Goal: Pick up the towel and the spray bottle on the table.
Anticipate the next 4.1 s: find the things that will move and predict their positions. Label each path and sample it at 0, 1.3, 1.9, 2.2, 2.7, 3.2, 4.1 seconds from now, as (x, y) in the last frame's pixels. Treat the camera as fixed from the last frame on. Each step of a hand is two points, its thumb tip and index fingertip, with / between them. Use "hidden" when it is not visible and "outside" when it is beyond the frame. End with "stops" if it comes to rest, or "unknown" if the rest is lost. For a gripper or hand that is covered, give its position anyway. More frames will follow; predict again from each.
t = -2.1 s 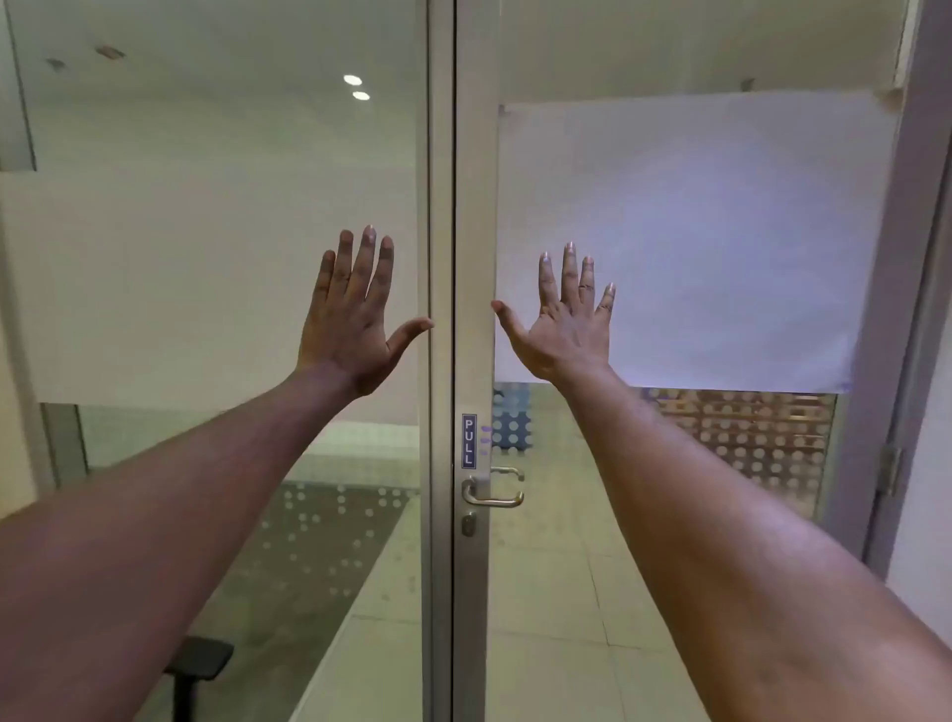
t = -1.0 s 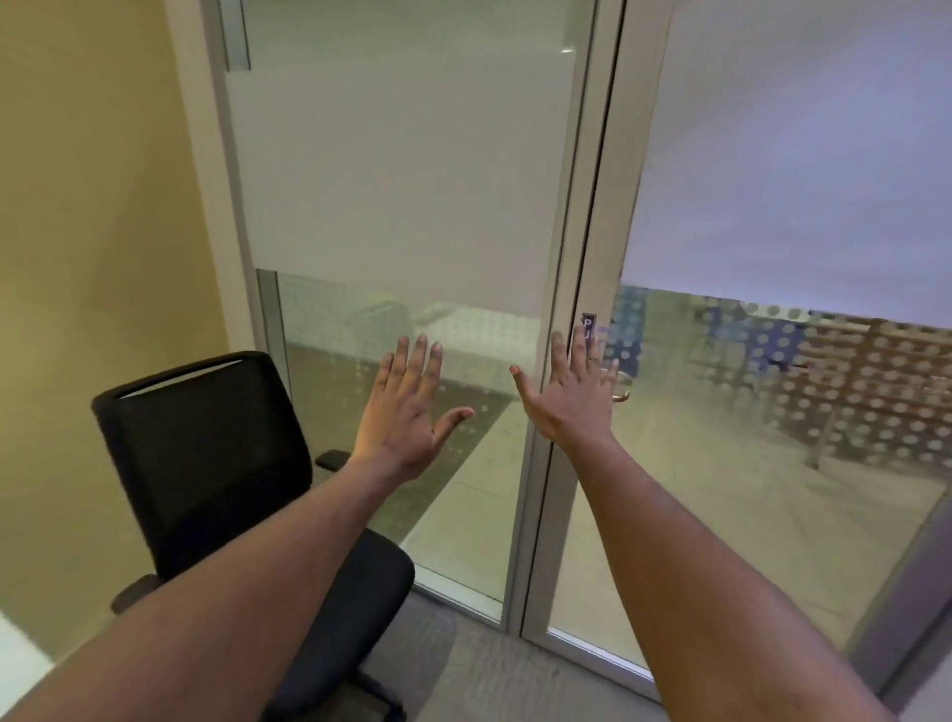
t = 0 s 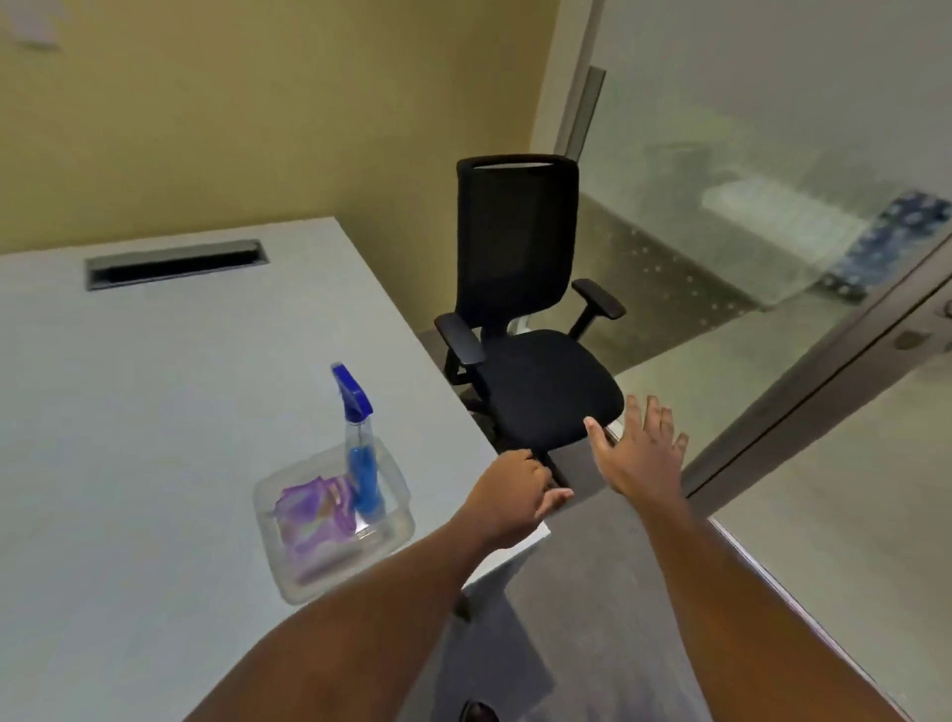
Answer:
purple and white folded towel: (315, 514) (315, 514) (315, 514) (311, 518) (312, 520) (294, 499) (288, 494)
left hand: (568, 486)/(531, 499) (356, 527)/(319, 513) (297, 526)/(267, 500) (293, 530)/(266, 506) (301, 540)/(271, 511) (273, 496)/(257, 486) (300, 514)/(271, 468)
right hand: (593, 419)/(635, 394) (389, 493)/(403, 482) (315, 522)/(331, 520) (311, 530)/(330, 522) (310, 532)/(331, 508) (305, 508)/(324, 487) (307, 497)/(317, 483)

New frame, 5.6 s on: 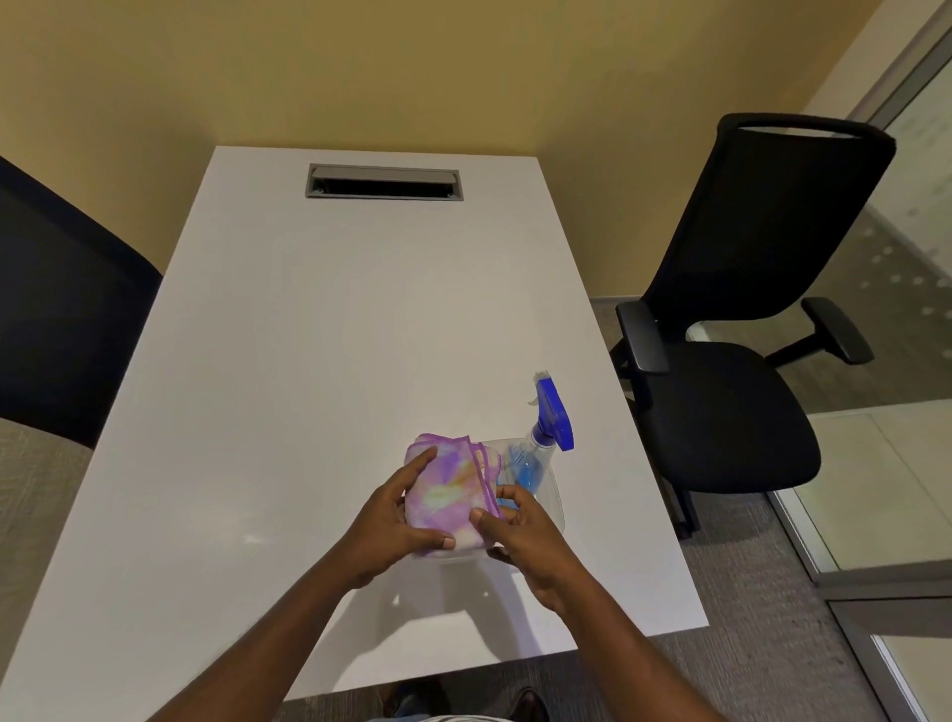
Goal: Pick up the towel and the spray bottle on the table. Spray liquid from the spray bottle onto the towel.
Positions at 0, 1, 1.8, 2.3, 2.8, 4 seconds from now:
purple and white folded towel: (451, 490) (429, 470) (440, 433) (454, 440) (465, 444) (450, 466)
blue-topped spray bottle: (537, 444) (534, 426) (541, 566) (558, 589) (559, 562) (529, 453)
left hand: (457, 545)/(444, 455) (443, 528)/(420, 427) (451, 493)/(430, 389) (462, 499)/(442, 393) (474, 509)/(456, 402) (451, 521)/(437, 412)
right hand: (471, 506)/(483, 492) (515, 411)/(526, 395) (462, 518)/(471, 489) (471, 553)/(480, 505) (478, 514)/(487, 477) (505, 438)/(520, 403)

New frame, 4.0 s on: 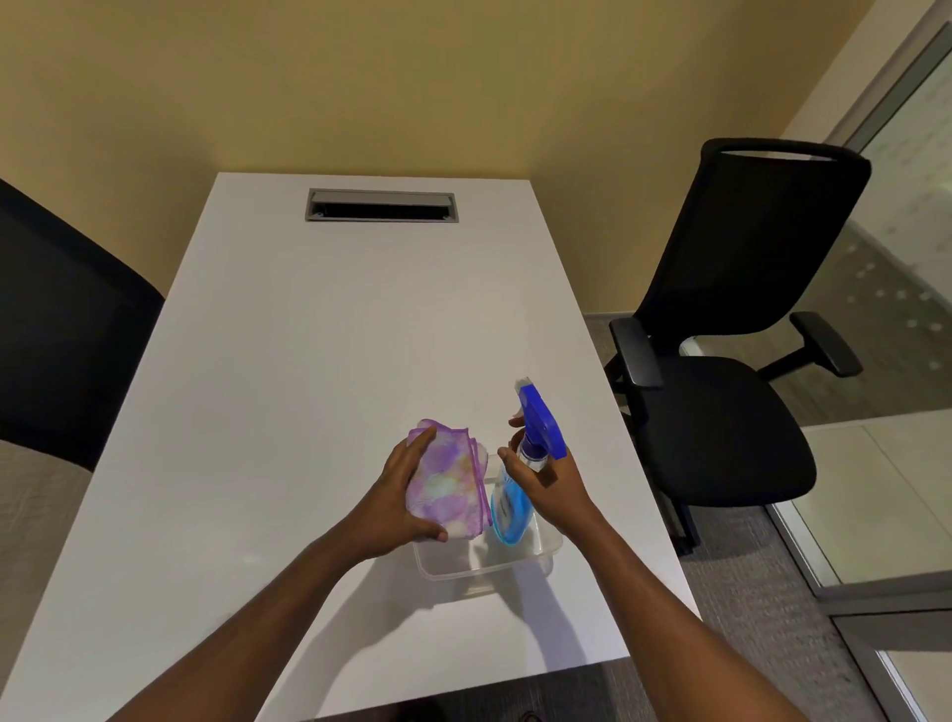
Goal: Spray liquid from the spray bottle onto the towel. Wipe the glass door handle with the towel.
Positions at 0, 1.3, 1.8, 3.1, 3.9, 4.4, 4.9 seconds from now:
purple and white folded towel: (448, 481) (458, 496) (472, 507) outside outside outside outside
blue-topped spray bottle: (525, 467) (542, 471) (544, 476) (544, 476) hidden hidden hidden
left hand: (450, 537)/(435, 429) (458, 552)/(442, 447) (476, 564)/(463, 458) outside unknown
right hand: (502, 453)/(516, 419) (522, 473)/(549, 439) (557, 530)/(563, 523) outside unknown

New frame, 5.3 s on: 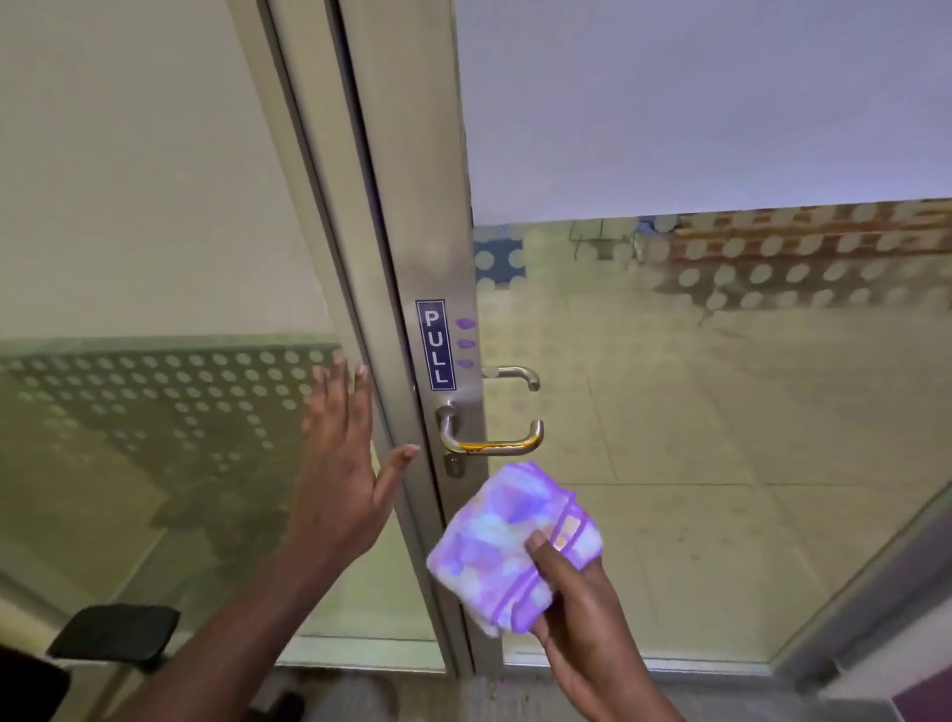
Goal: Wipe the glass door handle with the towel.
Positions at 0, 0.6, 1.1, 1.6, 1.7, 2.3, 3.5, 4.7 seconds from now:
purple and white folded towel: (512, 546) (535, 352) (505, 309) (480, 318) (479, 328) (466, 309) (487, 364) (484, 346)
left hand: (414, 436)/(363, 367) (401, 259)/(349, 177) (412, 263)/(353, 176) (401, 253)/(353, 177) stops
right hand: (529, 541)/(523, 502) (505, 373)/(540, 368) (490, 357)/(492, 338) (484, 349)/(475, 347) (487, 360)/(473, 355) (460, 341)/(441, 310) (480, 391)/(473, 389) (468, 374)/(462, 367)

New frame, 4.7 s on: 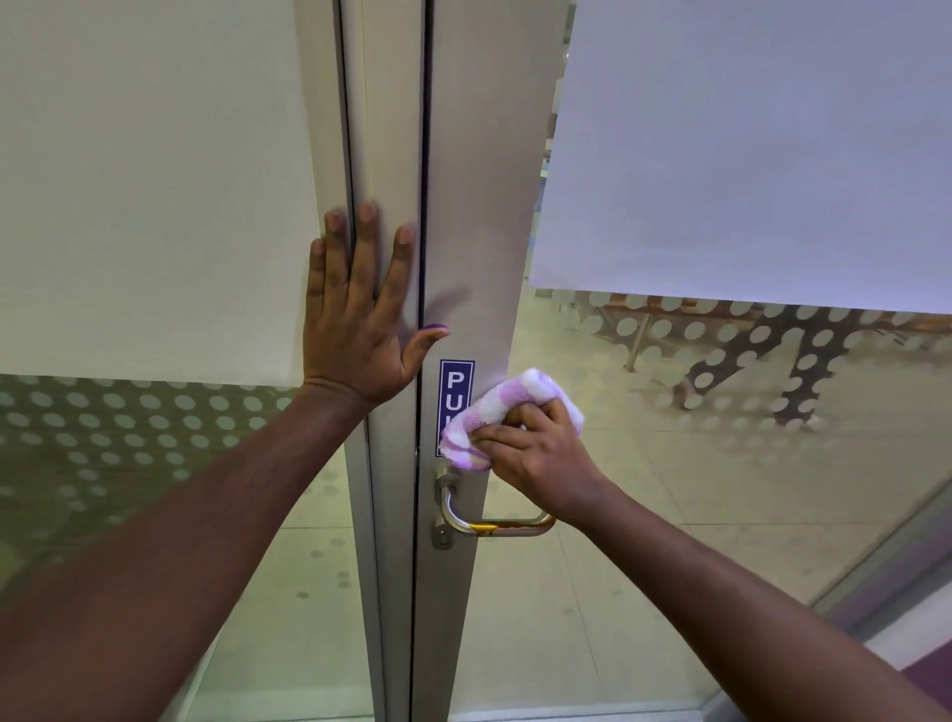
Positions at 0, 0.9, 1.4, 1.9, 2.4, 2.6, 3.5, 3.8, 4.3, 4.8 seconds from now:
purple and white folded towel: (506, 414) (567, 497) (537, 510) (528, 521) (507, 527) (499, 527) (498, 518) (506, 516) (546, 501) (545, 506)
right hand: (485, 445)/(479, 436) (573, 500)/(564, 498) (546, 507)/(537, 482) (529, 516)/(516, 500) (454, 523)/(469, 502) (465, 534)/(461, 502) (464, 524)/(448, 512) (480, 530)/(453, 515) (531, 524)/(504, 511) (525, 528)/(513, 510)

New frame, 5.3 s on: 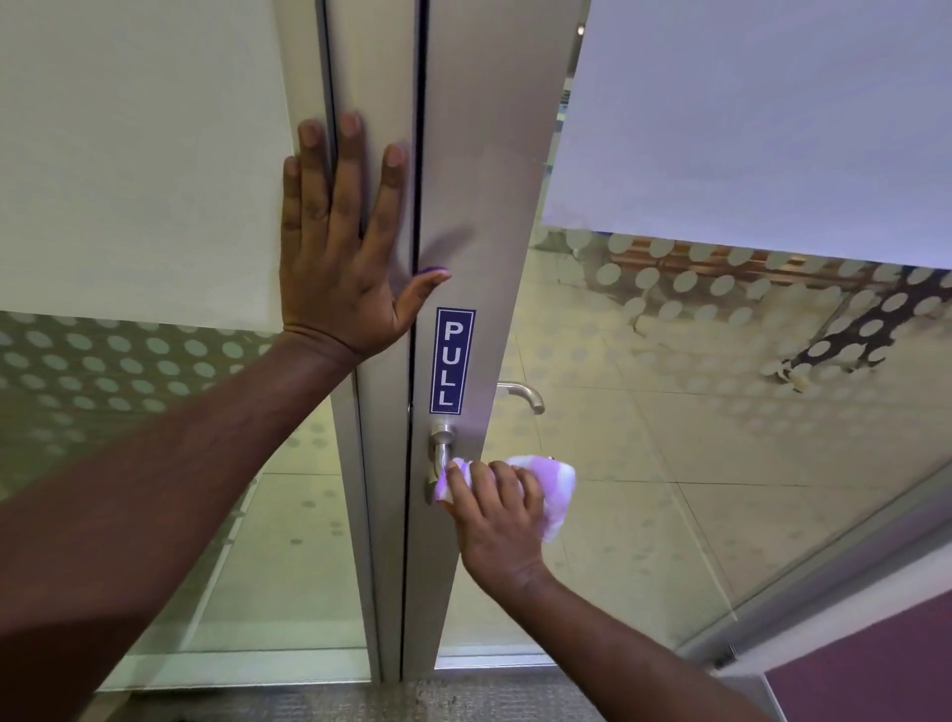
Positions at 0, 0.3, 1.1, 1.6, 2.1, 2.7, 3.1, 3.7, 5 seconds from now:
purple and white folded towel: (513, 488) (490, 485) (486, 484) (539, 481) (481, 486) (478, 489) (481, 503) (567, 554) outside
left hand: (443, 250)/(383, 139) (443, 248)/(379, 138) (439, 248)/(381, 137) (441, 248)/(381, 139) (444, 253)/(382, 138) (444, 256)/(386, 140) (442, 255)/(387, 139) (445, 256)/(388, 139) (453, 710)/(493, 666)
right hand: (464, 500)/(459, 465) (454, 492)/(442, 455) (441, 498)/(458, 454) (507, 497)/(506, 463) (455, 501)/(438, 459) (448, 502)/(435, 473) (451, 533)/(435, 512) (537, 588)/(519, 566) outside/(503, 695)

